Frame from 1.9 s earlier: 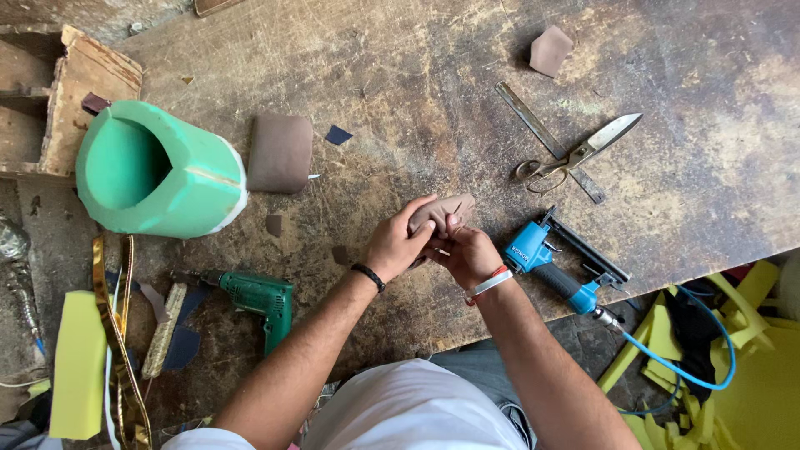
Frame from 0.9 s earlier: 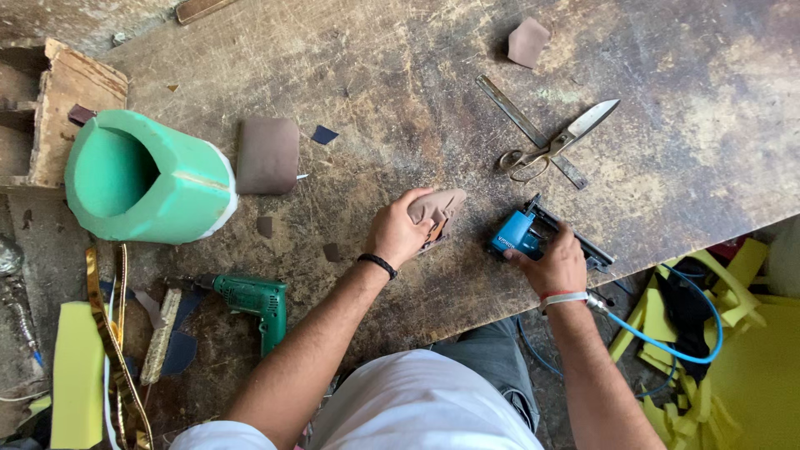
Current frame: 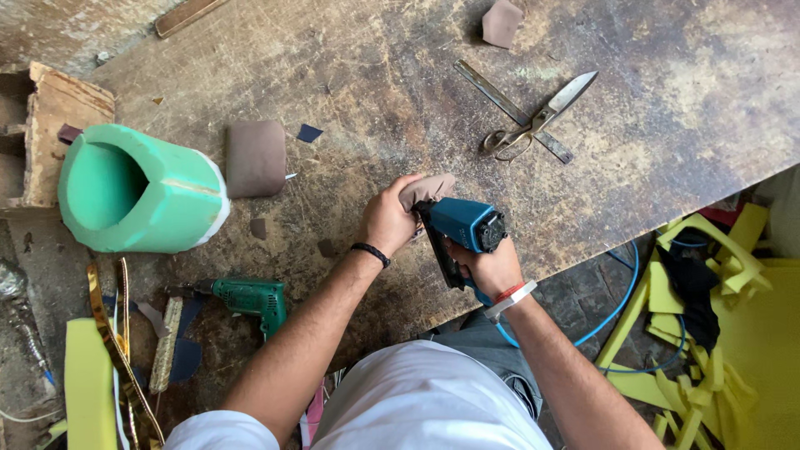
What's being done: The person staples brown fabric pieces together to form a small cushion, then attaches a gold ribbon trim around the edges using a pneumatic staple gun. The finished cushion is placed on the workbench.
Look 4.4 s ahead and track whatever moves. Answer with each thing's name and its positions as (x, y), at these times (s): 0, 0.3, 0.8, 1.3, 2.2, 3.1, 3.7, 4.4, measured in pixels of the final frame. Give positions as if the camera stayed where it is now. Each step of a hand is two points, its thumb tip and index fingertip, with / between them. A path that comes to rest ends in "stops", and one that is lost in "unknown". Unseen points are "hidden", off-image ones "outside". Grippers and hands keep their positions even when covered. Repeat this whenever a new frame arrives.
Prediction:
brown fabric cushion with printed wooden back: (425, 195) (425, 199) (416, 214) (411, 232) (409, 225) (412, 229) stops
blue pneumatic staple gun: (460, 238) (475, 231) (503, 211) (539, 213) (539, 213) (539, 213) (489, 225) (466, 236)
left hand: (415, 203)/(419, 175) (419, 209)/(419, 177) (407, 218)/(406, 185) (415, 234)/(409, 187) (406, 217)/(410, 194) (416, 217)/(412, 196) (417, 220)/(410, 199) (413, 237)/(407, 186)
right hand: (450, 251)/(449, 239) (462, 241)/(462, 230) (496, 231)/(514, 215) (430, 235)/(425, 236) (414, 223)/(409, 225) (426, 219)/(421, 222) (473, 238)/(482, 208) (456, 252)/(458, 224)

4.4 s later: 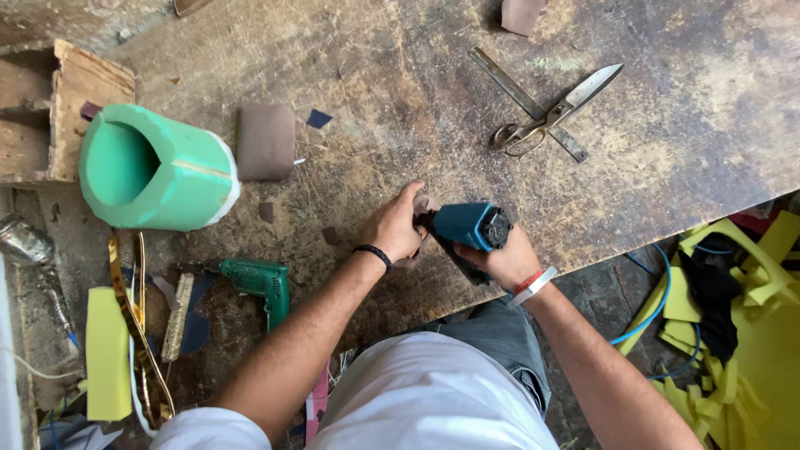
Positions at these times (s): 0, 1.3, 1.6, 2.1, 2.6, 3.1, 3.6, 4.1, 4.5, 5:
brown fabric cushion with printed wooden back: (419, 225) (394, 205) (400, 206) (482, 196) (485, 193) (503, 161) (440, 226) (400, 161) (405, 168) (369, 184)
brown fabric cushion: (266, 143) (266, 143) (266, 143) (266, 143) (266, 143) (266, 143) (266, 143) (266, 143) (272, 128) (276, 159)
blue pneumatic staple gun: (468, 235) (606, 153) stops
left hand: (417, 232)/(414, 179) (434, 245)/(418, 208) (410, 229)/(378, 224) (468, 228)/(434, 210) (466, 206)/(453, 195) (447, 168)/(441, 161) (408, 209)/(408, 196) (314, 175)/(296, 166) (312, 150)/(265, 127) (390, 196)/(397, 191)
right hand: (457, 250)/(462, 221) (585, 184)/(598, 143) (538, 199)/(537, 184) (508, 221)/(509, 183) (517, 200)/(530, 156) (532, 166)/(526, 176) (470, 211)/(460, 196) (435, 187)/(445, 164) (435, 193)/(453, 174) (405, 226)/(406, 190)

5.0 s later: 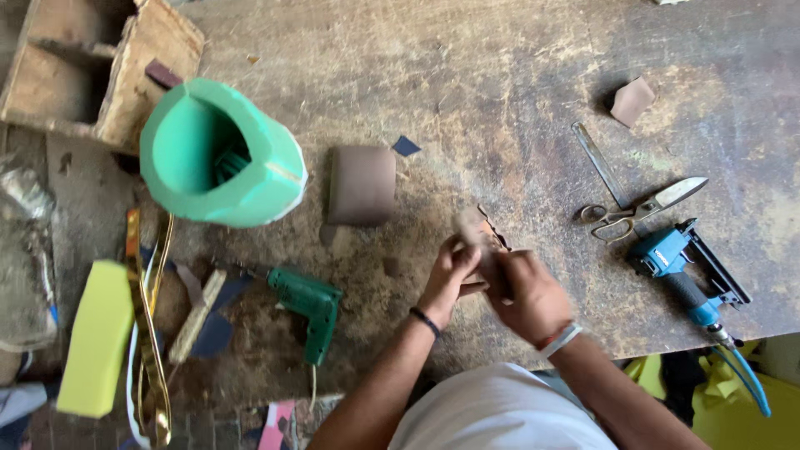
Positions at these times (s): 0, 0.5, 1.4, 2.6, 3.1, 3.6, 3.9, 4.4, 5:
brown fabric cushion with printed wooden back: (482, 250) (496, 300) (507, 319) stops
large metal scissors: (642, 209) (642, 209) (642, 209) (642, 209) (642, 209) (623, 209) (581, 241) (558, 277) (550, 243)
gold ribbon trim: (145, 328) (145, 328) (145, 328) (200, 429) (304, 378) (338, 375) (335, 373) (347, 380) (337, 375)
left hand: (472, 252)/(463, 240) (467, 281)/(440, 259) (274, 305)/(268, 298) (360, 324)/(363, 312) (495, 272)/(491, 267) (508, 262)/(502, 260) (502, 255)/(499, 253) (503, 235)/(500, 229) (478, 236)/(476, 232)
right hand: (486, 288)/(497, 254) (534, 291)/(532, 274) (400, 303)/(395, 288) (399, 291)/(394, 283) (536, 285)/(524, 271) (567, 220)/(572, 211) (558, 261)/(553, 268) (539, 330)/(537, 319) (532, 278)/(534, 290)

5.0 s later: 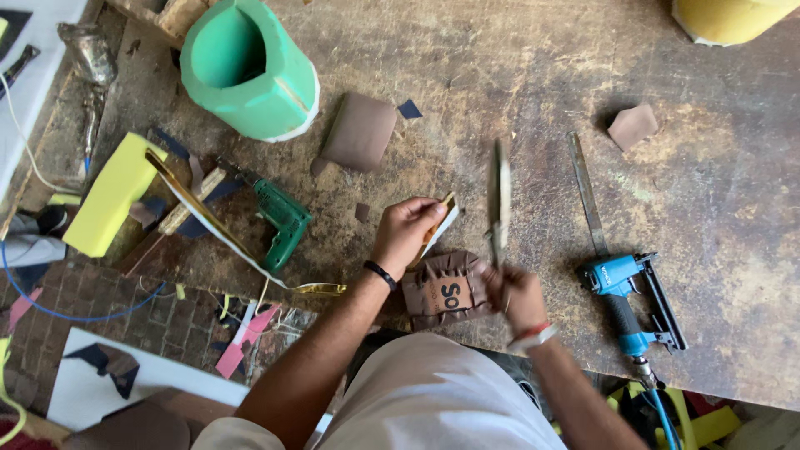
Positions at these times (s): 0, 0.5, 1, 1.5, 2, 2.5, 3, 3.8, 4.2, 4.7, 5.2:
brown fabric cushion with printed wooden back: (445, 291) (445, 291) (464, 303) (469, 315) (476, 323) (478, 323) (476, 320) (475, 318) (477, 321) (474, 312) (469, 310)
blue pneumatic staple gun: (631, 300) (631, 300) (631, 300) (631, 300) (635, 308) (541, 313) (529, 295) (515, 296) (512, 298) (629, 269) (616, 276)
large metal scissors: (499, 231) (525, 200) (536, 214) (536, 214) (536, 214) (536, 214) (536, 214) (536, 214) (536, 214) (536, 214) (536, 199)
gold ribbon trim: (278, 280) (244, 305) (246, 321) (256, 313) (263, 306) (263, 305) (260, 305) (265, 301) (267, 294) (282, 289) (287, 287)
left hand: (441, 208)/(443, 207) (393, 266)/(391, 265) (439, 275)/(438, 270) (473, 271)/(471, 265) (490, 291)/(482, 284) (490, 289)/(483, 286) (472, 285)/(468, 282) (459, 282)/(464, 275) (463, 285)/(465, 269) (459, 272)/(461, 264) (440, 254)/(435, 256)
right hand: (484, 268)/(485, 282) (524, 237)/(534, 234) (495, 294)/(502, 285) (489, 328)/(496, 313) (600, 319)/(646, 303) (523, 322)/(531, 329) (515, 307)/(526, 322) (500, 306)/(508, 318) (494, 309)/(511, 328) (599, 279)/(635, 248) (514, 242)/(532, 211)

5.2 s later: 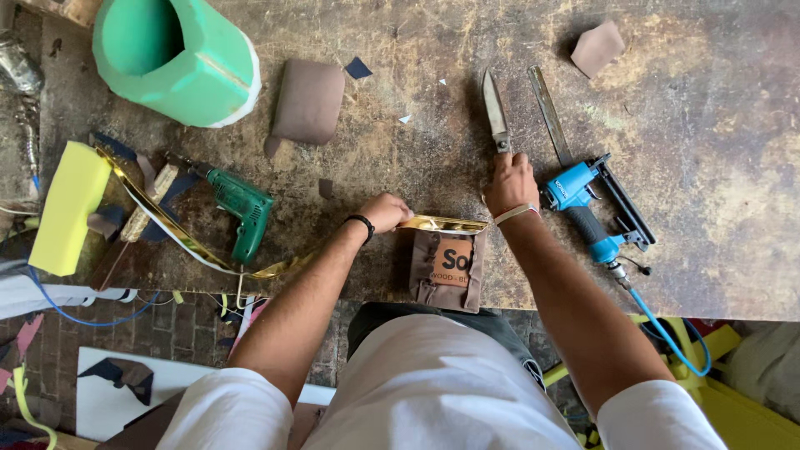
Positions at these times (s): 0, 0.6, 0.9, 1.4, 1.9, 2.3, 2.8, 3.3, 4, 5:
brown fabric cushion with printed wooden back: (448, 266) (448, 264) (444, 265) (449, 265) (452, 267) (448, 265) (448, 269) (451, 274) (445, 284) (441, 284)
large metal scissors: (501, 140) (505, 219) (464, 284) (443, 258) (502, 295) (482, 172) stops
left hand: (414, 215)/(410, 217) (420, 209)/(417, 219) (424, 208)/(423, 218) (425, 213)/(420, 224) (427, 210)/(431, 212) (436, 211)/(434, 208) (446, 218)/(444, 216) (456, 234)/(450, 231) (459, 248)/(452, 243) (466, 254)/(459, 247)
right hand: (488, 190)/(502, 154) (497, 238)/(505, 258) (485, 332)/(481, 347) (438, 289)/(446, 313) (515, 345)/(522, 348) (482, 208)/(503, 207) (459, 222)/(459, 216) (466, 236)/(471, 234) (462, 253)/(471, 248) (475, 257)/(477, 259)

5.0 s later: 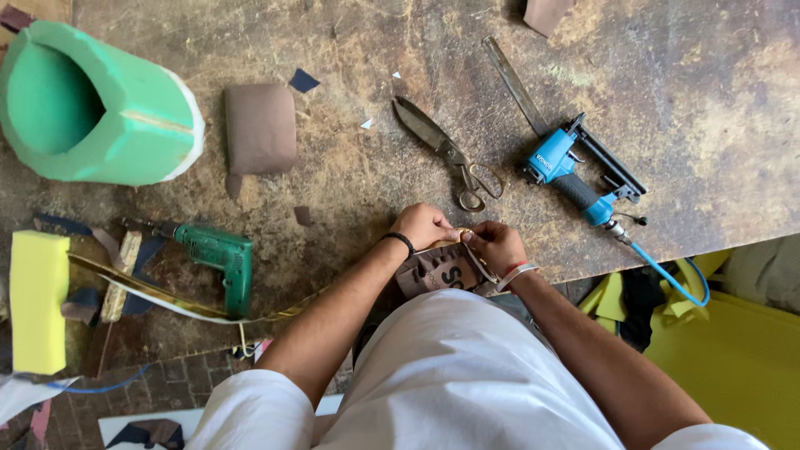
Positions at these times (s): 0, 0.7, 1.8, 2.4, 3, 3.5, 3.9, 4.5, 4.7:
blue pneumatic staple gun: (579, 171) (579, 171) (514, 263) (490, 249) (446, 236) (424, 238) (411, 245) (398, 254) (405, 253)
gold ribbon trim: (256, 319) (245, 322) (242, 326) (246, 332) (251, 329) (253, 324) (253, 323) (250, 317) (247, 314)
left hand: (457, 236)/(448, 230) (456, 244)/(450, 236) (462, 242)/(456, 229) (435, 237)/(430, 235) (430, 239)/(424, 240) (423, 242)/(417, 249) (422, 246)/(418, 244) (414, 253)/(412, 256) (417, 252)/(413, 251)
right hand: (466, 236)/(469, 237) (469, 234)/(471, 234) (497, 273)/(507, 285) (479, 258)/(495, 275) (454, 251)/(475, 266) (440, 253)/(465, 263) (430, 260)/(457, 268) (426, 268)/(448, 277) (429, 266)/(451, 277)

